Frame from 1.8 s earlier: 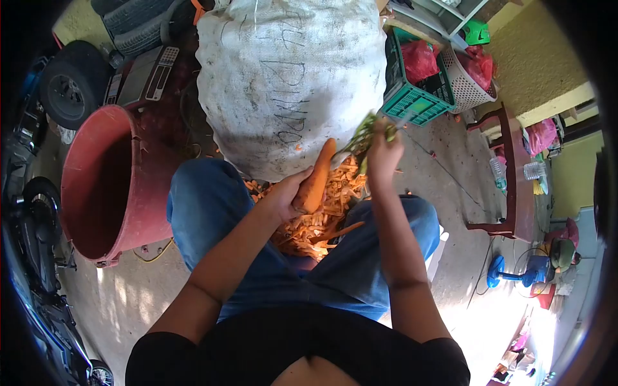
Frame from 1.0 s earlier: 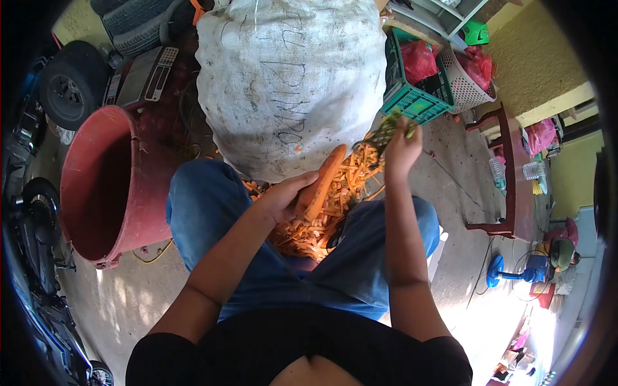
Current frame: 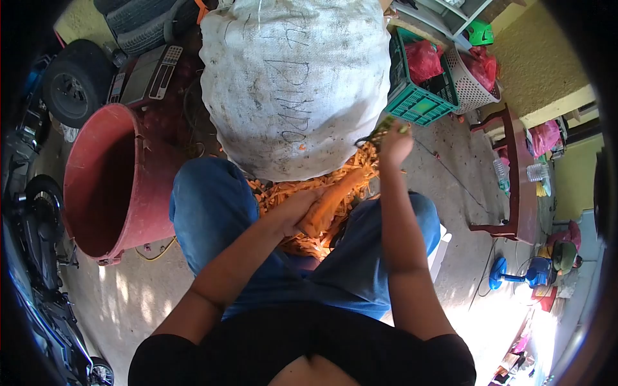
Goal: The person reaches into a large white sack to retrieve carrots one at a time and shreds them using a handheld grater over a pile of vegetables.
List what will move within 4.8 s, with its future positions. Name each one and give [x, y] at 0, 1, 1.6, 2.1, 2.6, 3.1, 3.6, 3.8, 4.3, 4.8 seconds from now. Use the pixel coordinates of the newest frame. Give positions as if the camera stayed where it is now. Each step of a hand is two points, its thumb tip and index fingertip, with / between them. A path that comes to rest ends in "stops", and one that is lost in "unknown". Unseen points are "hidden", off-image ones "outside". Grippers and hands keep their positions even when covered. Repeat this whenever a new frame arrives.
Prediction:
orange carrot: [331, 203] [319, 179] [324, 185] [322, 195] [313, 191] [329, 201] [314, 161] [316, 160] [328, 187] [294, 164]
green handheld grater-peeler: [379, 133] [363, 139] [386, 136] [349, 142] [320, 161] [378, 130] [359, 147] [349, 172] [338, 165] [310, 199]
small green-handled knife: [406, 127] [400, 128] [420, 129] [376, 130] [350, 139] [404, 127] [384, 122] [349, 148] [343, 153] [309, 155]
left hand: [321, 185]/[333, 198] [311, 164]/[325, 175] [317, 173]/[330, 186] [316, 174]/[328, 187] [311, 165]/[325, 170] [324, 183]/[339, 198] [318, 182]/[313, 169] [320, 178]/[313, 169] [324, 192]/[319, 185] [298, 160]/[298, 149]
right hand: [396, 119]/[394, 126] [381, 122]/[376, 126] [406, 120]/[401, 127] [368, 124]/[365, 129] [334, 137]/[333, 142] [396, 119]/[394, 124] [372, 121]/[371, 125] [346, 153]/[352, 153] [335, 154]/[342, 155] [296, 178]/[289, 170]

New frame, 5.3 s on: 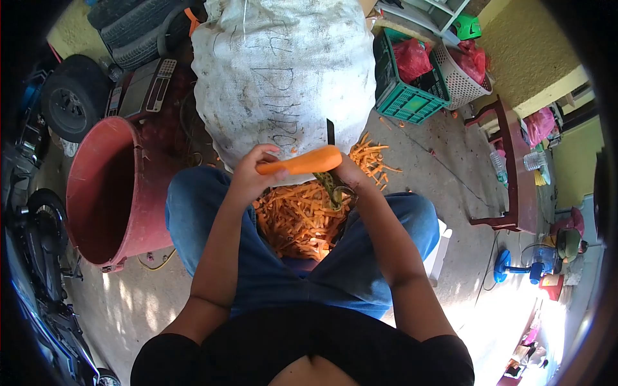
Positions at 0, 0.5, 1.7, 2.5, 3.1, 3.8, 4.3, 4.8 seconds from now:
orange carrot: [301, 163] [294, 163] [126, 187] hidden hidden hidden hidden hidden
green handheld grater-peeler: [329, 186] [323, 184] [327, 172] [333, 164] [323, 164] [323, 162] [322, 161] [332, 157]
small green-handled knife: [331, 138] [316, 158] [322, 155] [323, 143] [309, 141] [310, 140] [310, 139] [321, 134]
left hand: [284, 171]/[278, 152] [299, 180]/[293, 164] [122, 191]/[114, 184] [295, 18]/[289, 20] [316, 20]/[308, 18] [299, 24]/[295, 30] [306, 19]/[301, 27] outside
right hand: [317, 158]/[310, 156] [316, 164]/[323, 164] [327, 161]/[332, 156] [333, 149]/[335, 145] [324, 150]/[324, 145] unknown

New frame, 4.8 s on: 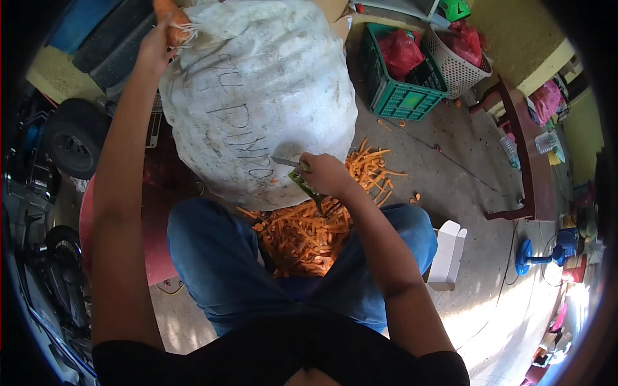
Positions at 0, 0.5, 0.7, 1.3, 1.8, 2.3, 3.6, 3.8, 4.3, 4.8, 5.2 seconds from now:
thick orange carrot: [171, 21] [248, 202] [278, 214] [291, 223] [293, 217] [300, 240] [300, 243] [287, 216] [285, 225] [283, 224] [296, 235]
green handheld grater-peeler: [308, 187] [325, 178] [330, 187] [288, 210] [311, 190] [345, 169] [351, 167] [316, 181] [296, 193] [282, 200] [347, 166]
small green-handled knife: [294, 164] [350, 153] [369, 164] [311, 191] [344, 175] [368, 162] [377, 161] [346, 168] [322, 176] [307, 179] [371, 157]
left hand: [168, 17]/[172, 24] [233, 184]/[263, 194] [265, 197]/[287, 206] [278, 204]/[298, 209] [283, 198]/[300, 201] [290, 222]/[301, 230] [292, 220]/[303, 232] [282, 199]/[294, 204] [286, 205]/[299, 212] [280, 197]/[294, 202] [289, 214]/[301, 224]
right hand: [302, 172]/[305, 165] [334, 149]/[327, 154] [346, 162]/[337, 167] [298, 183]/[301, 184] [323, 169]/[319, 174] [359, 154]/[359, 163] [365, 152]/[363, 160] [330, 159]/[326, 166] [310, 169]/[314, 173] [292, 177]/[292, 181] [359, 148]/[358, 156]

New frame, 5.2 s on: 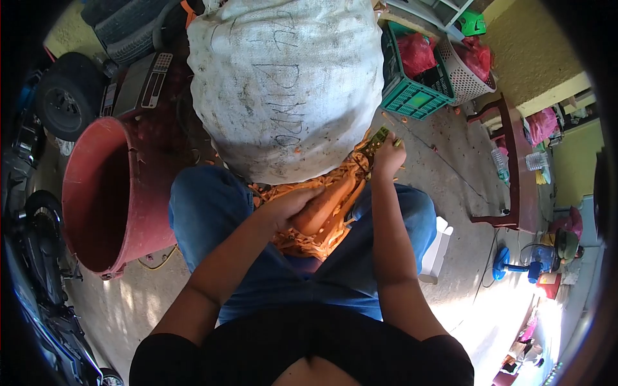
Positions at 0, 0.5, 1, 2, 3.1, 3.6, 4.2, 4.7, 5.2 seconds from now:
thick orange carrot: [323, 206] [311, 193] [303, 182] [321, 206] [308, 195] [310, 181] [310, 184] [323, 214] [308, 167]
green handheld grater-peeler: [375, 146] [318, 166] [319, 167] [364, 142] [314, 168] [335, 157] [359, 149] [390, 142] [335, 190]
small green-handled knife: [399, 141] [344, 149] [352, 152] [389, 140] [341, 151] [371, 144] [394, 139] [418, 141] [327, 164]
left hand: [320, 184]/[327, 195] [306, 165]/[321, 172] [306, 162]/[321, 169] [318, 184]/[329, 195] [306, 164]/[324, 171] [308, 164]/[321, 175] [306, 169]/[320, 183] [326, 192]/[332, 201] [313, 182]/[306, 169]
right hand: [389, 131]/[385, 139] [334, 144]/[332, 147] [336, 146]/[330, 150] [385, 129]/[380, 136] [330, 146]/[327, 150] [353, 139]/[347, 144] [380, 131]/[371, 139] [407, 130]/[399, 137] [331, 171]/[339, 170]

